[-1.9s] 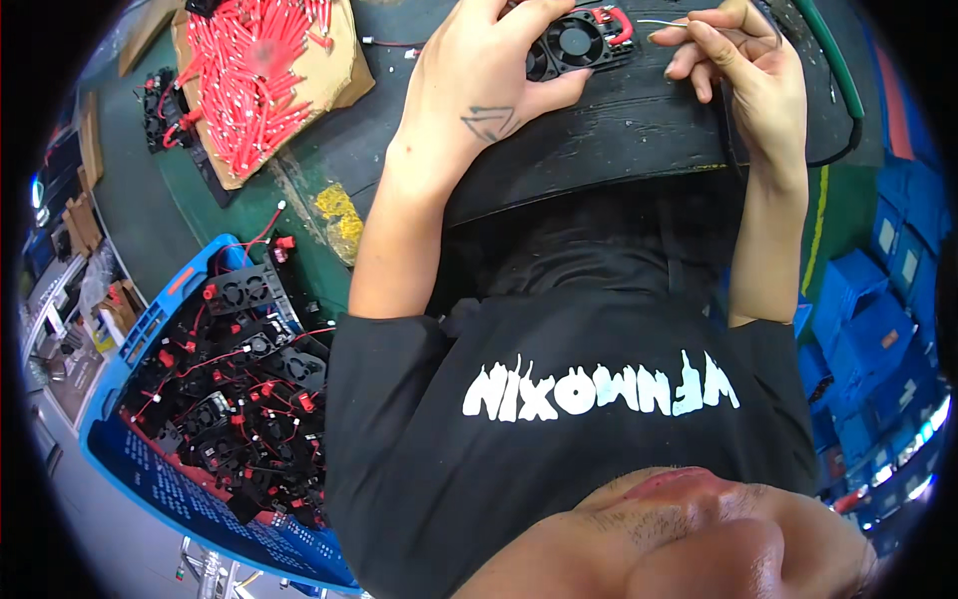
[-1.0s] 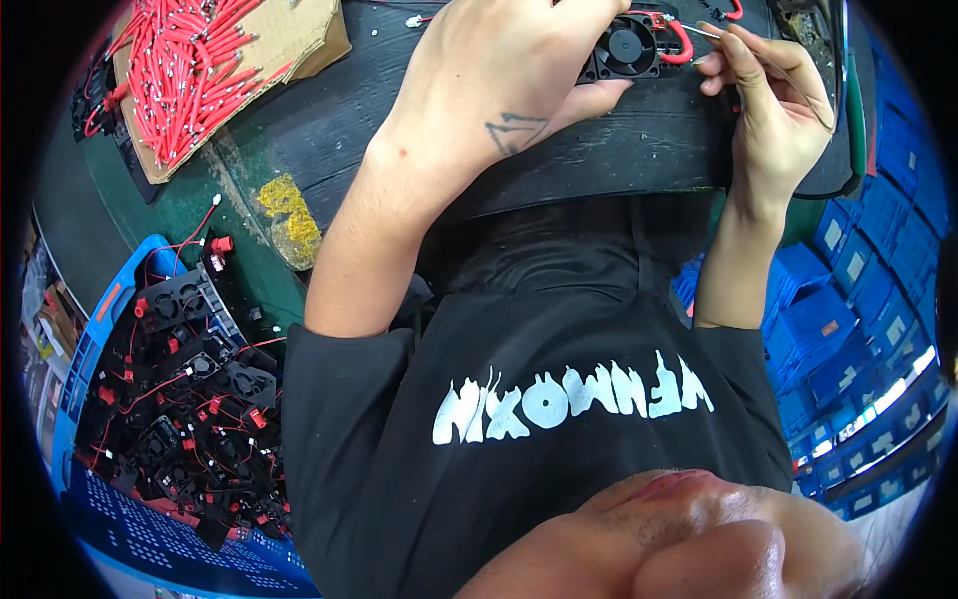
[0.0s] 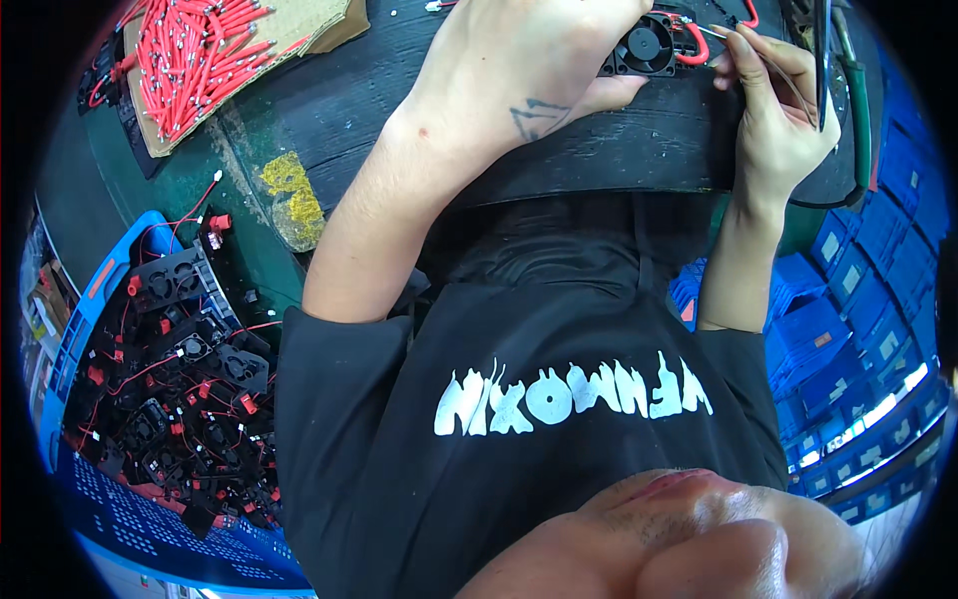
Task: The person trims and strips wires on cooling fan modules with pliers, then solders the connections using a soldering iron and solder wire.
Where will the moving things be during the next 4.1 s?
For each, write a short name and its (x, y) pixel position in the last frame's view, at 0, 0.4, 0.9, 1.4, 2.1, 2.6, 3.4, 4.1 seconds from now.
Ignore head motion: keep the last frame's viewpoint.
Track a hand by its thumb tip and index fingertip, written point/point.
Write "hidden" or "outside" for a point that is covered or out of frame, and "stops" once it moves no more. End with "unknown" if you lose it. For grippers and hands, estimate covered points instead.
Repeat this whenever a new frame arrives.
left hand: (611, 74)/outside (621, 74)/(660, 13) (615, 69)/outside (617, 69)/outside (622, 68)/outside (609, 74)/(649, 0) (597, 67)/(658, 4) (611, 71)/(664, 4)
right hand: (737, 42)/(741, 29) (743, 45)/(745, 33) (745, 41)/(747, 27) (743, 45)/(748, 35) (741, 46)/(746, 33) (732, 35)/(733, 24) (716, 17)/(725, 23) (724, 33)/(730, 32)

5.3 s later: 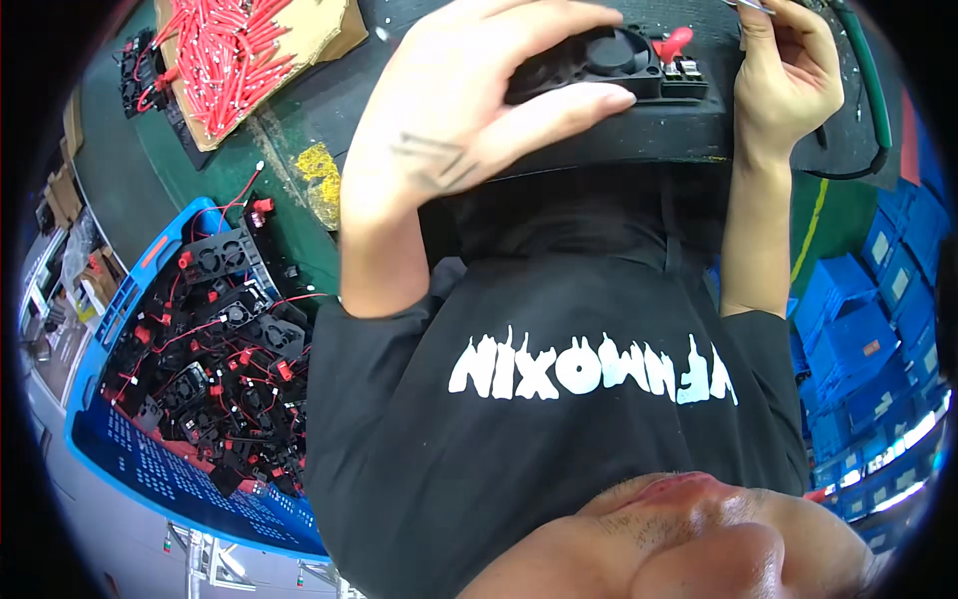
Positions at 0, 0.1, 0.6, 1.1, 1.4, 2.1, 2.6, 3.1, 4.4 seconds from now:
black dual-fan module with red loop wire: (602, 67) (595, 69) (346, 97) (398, 95) (563, 124) (589, 58) (603, 56) (597, 56) (607, 50)
silver solder wire: (751, 6) (755, 4) (759, 4) (760, 2) (753, 2) outside outside outside outside
left hand: (595, 100)/(607, 20) (545, 71)/(584, 70) (306, 65)/(423, 15) (353, 102)/(441, 60) (558, 159)/(548, 73) (581, 82)/(578, 4) (580, 80)/(592, 2) (580, 77)/(595, 2) (578, 65)/outside
right hand: outside outside outside outside outside (692, 0)/outside (678, 4)/outside (671, 2)/outside (679, 3)/outside

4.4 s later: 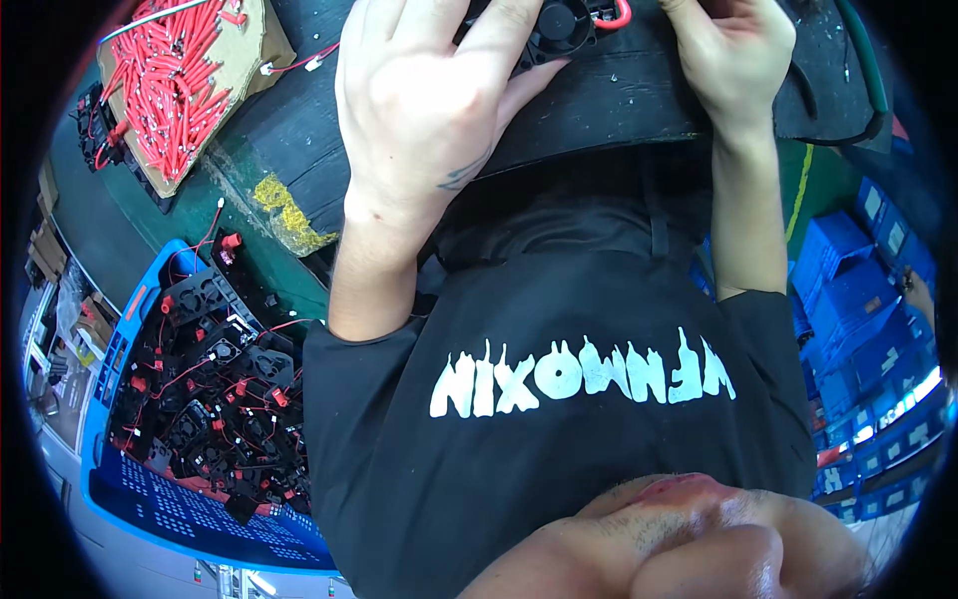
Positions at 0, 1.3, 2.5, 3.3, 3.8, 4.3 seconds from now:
black dual-fan module with red loop wire: (551, 30) (414, 80) (481, 55) (484, 75) (490, 144) (516, 144)
silver solder wire: (157, 15) outside outside outside outside outside
left hand: (524, 50)/outside (346, 77)/(435, 44) (531, 88)/(465, 38) (513, 72)/(476, 31) (467, 114)/(527, 57) (512, 193)/(499, 96)
right hand: outside (776, 61)/(782, 54) outside outside outside (669, 5)/outside

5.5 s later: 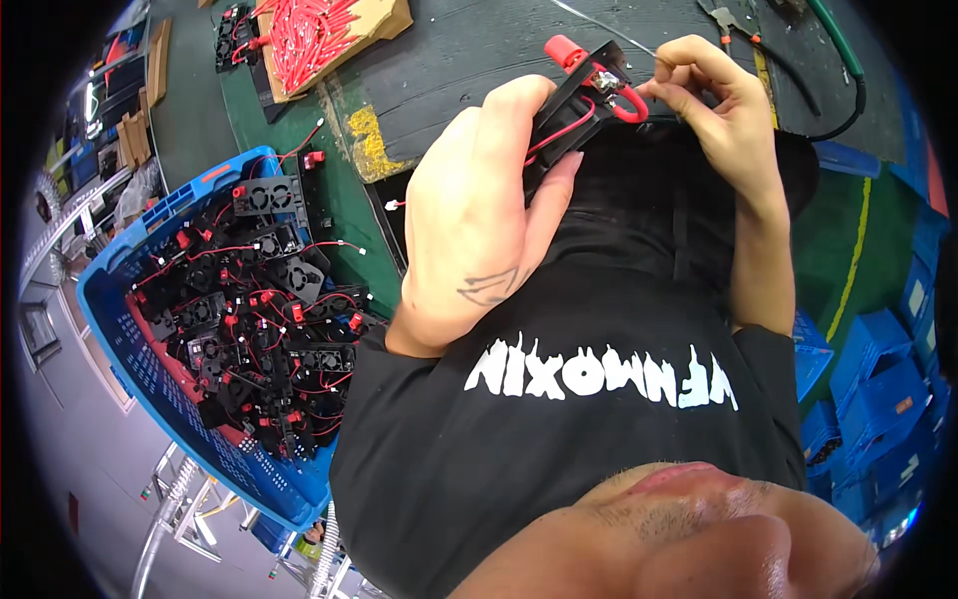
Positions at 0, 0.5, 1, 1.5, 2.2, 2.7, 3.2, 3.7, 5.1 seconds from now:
black dual-fan module with red loop wire: (573, 114) (395, 79) outside hidden hidden hidden outside stops
black dual-fan module with red knob: (313, 192) (313, 192) (313, 192) (313, 192) (308, 189) (269, 175) (506, 30) outside outside
silver solder wire: (611, 30) (563, 4) outside outside (535, 18) (540, 14) (557, 16) (521, 19) outside
left hand: (561, 157)/(553, 89) (414, 118)/(385, 66) outside (263, 1)/outside (318, 197)/(295, 186) (302, 166)/(278, 168) (515, 54)/(533, 40) outside outside
right hand: (654, 87)/(657, 76) (667, 72)/(660, 59) (684, 85)/(674, 74) (691, 110)/(680, 95) (635, 92)/(626, 89) (644, 92)/(632, 86) (692, 98)/(677, 103) (693, 121)/(677, 119) (742, 113)/(766, 55)

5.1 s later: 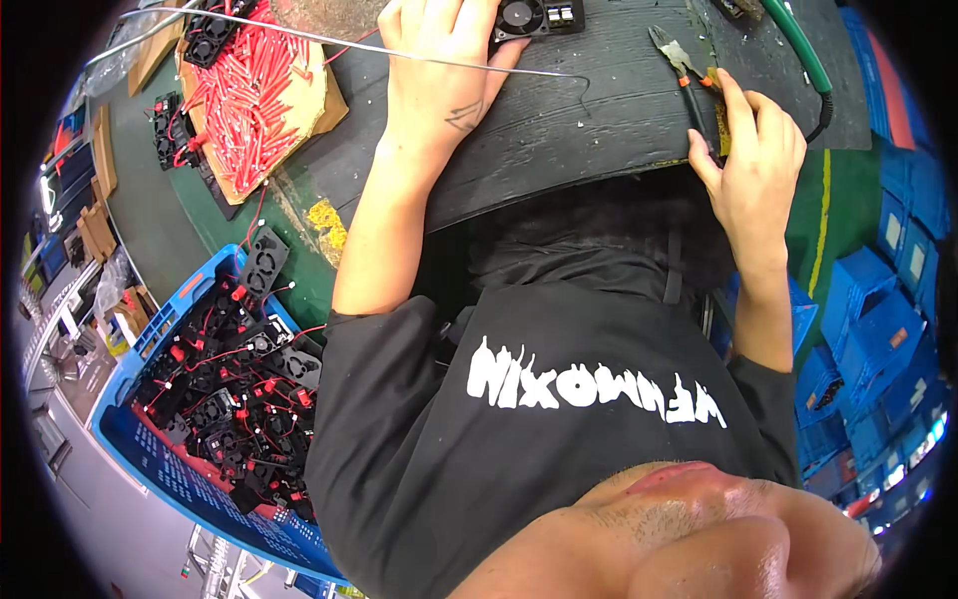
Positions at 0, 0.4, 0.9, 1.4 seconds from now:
black dual-fan module with red knob: (519, 16) (528, 17) (530, 10) (540, 9)
pliers with black and orange handles: (695, 81) (702, 70) (637, 2) (650, 1)
right hand: (701, 135)/(725, 74) (730, 113)/(725, 62) (684, 28)/outside (689, 29)/outside

